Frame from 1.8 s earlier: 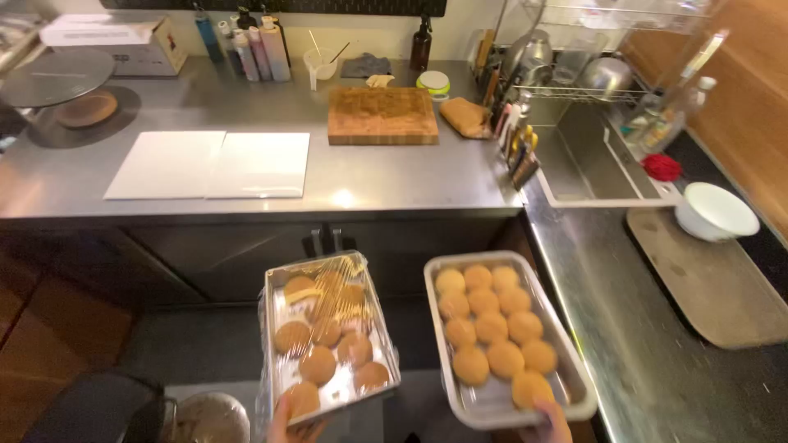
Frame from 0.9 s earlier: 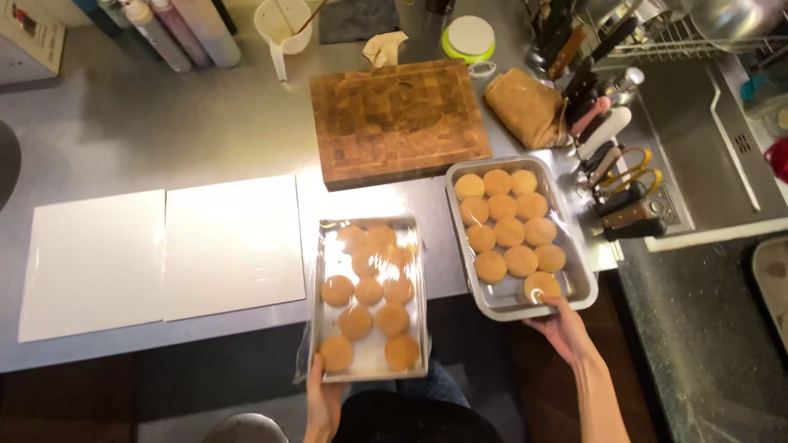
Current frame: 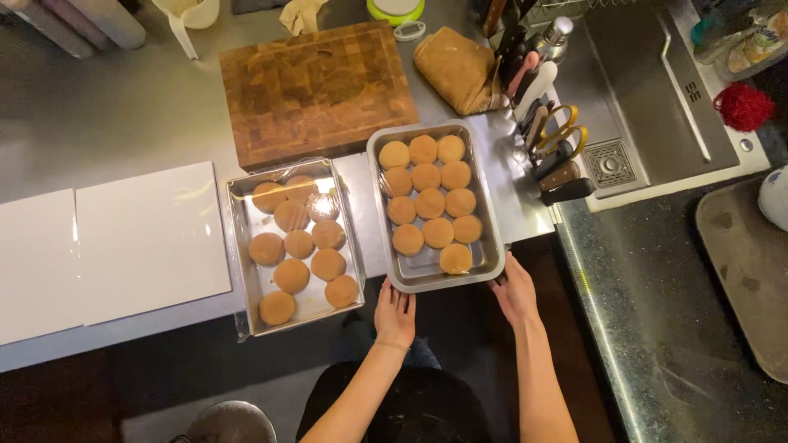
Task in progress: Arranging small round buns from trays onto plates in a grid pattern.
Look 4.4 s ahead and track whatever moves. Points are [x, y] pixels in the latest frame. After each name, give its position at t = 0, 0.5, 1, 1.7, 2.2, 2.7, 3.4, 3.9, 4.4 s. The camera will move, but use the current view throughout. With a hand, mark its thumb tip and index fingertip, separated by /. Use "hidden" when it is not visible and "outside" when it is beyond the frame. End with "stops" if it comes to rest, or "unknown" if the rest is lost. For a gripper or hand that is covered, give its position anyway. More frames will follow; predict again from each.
clear plastic wrap sheet: [435, 203] [434, 202] [439, 206] [398, 83] [392, 87] stops
small round golden bun: [408, 240] [408, 240] [408, 241] [408, 241] [409, 242] [489, 257] [525, 259] [359, 222] [169, 239]
small round golden bun: [401, 210] [402, 211] [404, 211] [404, 211] [404, 211] [404, 208] [413, 214] [26, 282] [49, 274]
left hand: [386, 285]/[392, 275] [395, 279]/[380, 258] [385, 290]/[391, 295] [335, 95]/[315, 86] [348, 248]/[342, 239] [414, 224]/[402, 202] [421, 229]/[398, 204] [48, 281]/[55, 273] [59, 275]/[72, 265]
right hand: [510, 254]/[497, 246] [496, 253]/[492, 241] [513, 268]/[516, 268] [425, 235]/[431, 209] [407, 259]/[411, 223] [470, 265]/[498, 240] [508, 264]/[535, 247] [347, 231]/[348, 213] [131, 240]/[167, 225]

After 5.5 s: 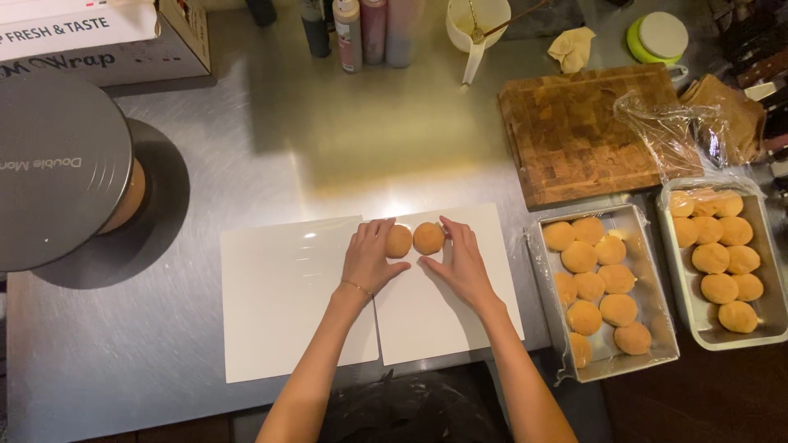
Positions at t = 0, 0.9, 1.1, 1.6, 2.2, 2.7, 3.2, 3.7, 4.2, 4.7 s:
small round golden bun: [396, 241] [395, 243] [399, 243] [422, 245] [422, 245] [422, 245] [422, 245] [414, 244] [406, 243] [398, 241]
small round golden bun: [747, 287] [747, 287] [747, 287] [747, 287] [748, 286] outside outside [466, 235] [453, 232] [462, 232]
left hand: [410, 267]/[395, 218] [402, 257]/[391, 225] [404, 262]/[388, 222] [562, 291]/[550, 269] [610, 318]/[605, 299] [764, 281]/[769, 263] [670, 299]/[667, 282] [440, 258]/[430, 219] [434, 256]/[421, 211] [418, 260]/[398, 236]
right hand: [424, 258]/[438, 217] [413, 253]/[422, 221] [460, 270]/[478, 225] [768, 307]/outside [741, 306]/[755, 273] outside [785, 311]/outside [456, 252]/[468, 221] [446, 251]/[465, 216] [461, 261]/[473, 232]

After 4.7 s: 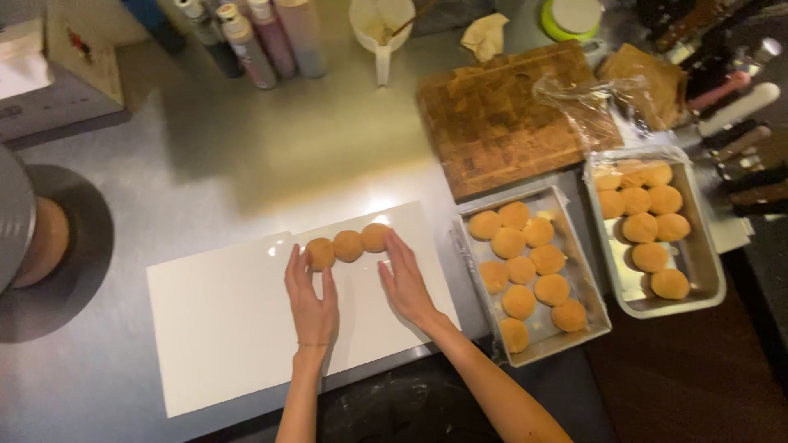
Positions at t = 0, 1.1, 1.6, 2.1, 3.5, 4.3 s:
small round golden bun: [376, 237] [406, 244] [380, 241] [374, 236] [373, 236] [364, 242]
small round golden bun: [669, 284] [666, 288] [412, 240] [396, 229] stops
left hand: [330, 271]/[309, 250] [394, 282]/[376, 264] [388, 259]/[375, 225] [380, 251]/[371, 223] [377, 257]/[368, 224] [444, 336]/[452, 333]
right hand: [382, 265]/[391, 235] [655, 299]/[685, 283] [407, 255]/[418, 225] [394, 247]/[398, 211] [391, 254]/[397, 211] [596, 326]/[588, 317]

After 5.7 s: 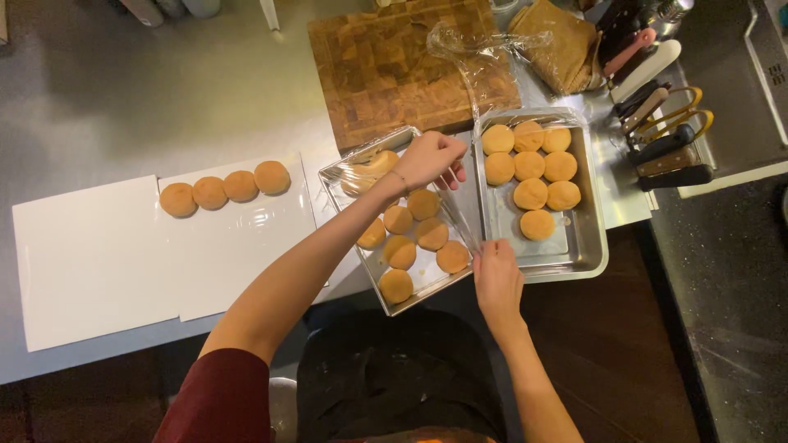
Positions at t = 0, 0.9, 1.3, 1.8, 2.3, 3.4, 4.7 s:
clear plastic wrap sheet: [392, 178] [393, 103] stops
small round golden bun: [452, 256] [455, 267] [456, 272] [511, 266] [496, 253] [210, 221] [214, 221]
small round golden bun: [399, 251] [399, 251] [399, 251] [400, 256] [391, 246] [191, 233] [183, 229]
left hand: [463, 146]/[456, 171] [361, 151]/[351, 163] [361, 246]/[357, 243] [414, 273]/[397, 247] [400, 256]/[396, 249] [185, 253]/[150, 219] [151, 217]/[137, 196]
right hand: [475, 254]/[488, 242] [443, 276]/[447, 256] [449, 261]/[450, 257] [513, 269]/[507, 254] [481, 268]/[492, 240] [197, 240]/[203, 206] [238, 205]/[242, 172]

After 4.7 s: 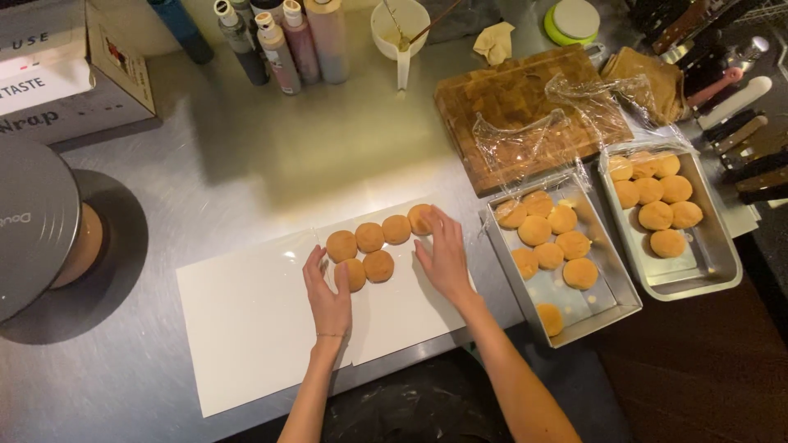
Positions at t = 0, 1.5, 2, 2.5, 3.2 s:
small round golden bun: [655, 215] [655, 215] [661, 208] [432, 256] [412, 254]
left hand: [342, 264]/[322, 246] [458, 241]/[442, 219] [444, 288]/[425, 276] [366, 292]/[345, 279] [336, 290]/[323, 272]
right hand: [415, 246]/[421, 215] [678, 227]/[704, 209] [653, 221]/[681, 188] [442, 270]/[430, 239] [411, 270]/[414, 238]

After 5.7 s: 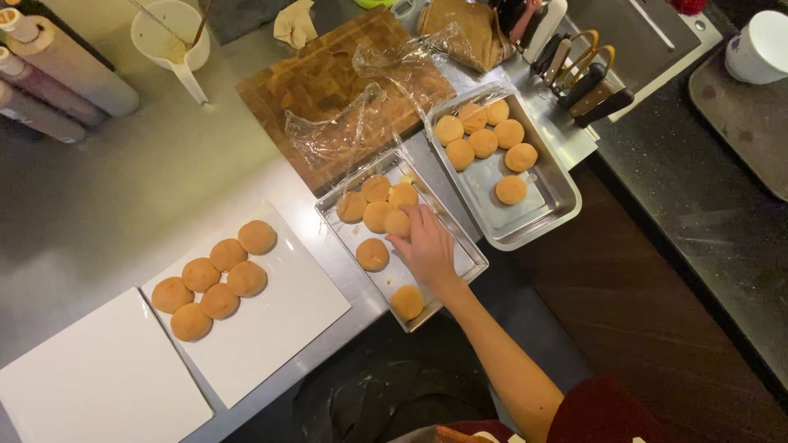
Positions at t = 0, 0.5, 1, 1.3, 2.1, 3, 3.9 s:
small round golden bun: [398, 223] [274, 268] [275, 264] [276, 257] [276, 257] [276, 257] [274, 249]
right hand: [385, 240]/[397, 208] [279, 280]/[263, 251] [276, 285]/[281, 255] [278, 284]/[286, 250] [238, 320]/[227, 262] [300, 283]/[306, 253] [284, 263]/[271, 234]

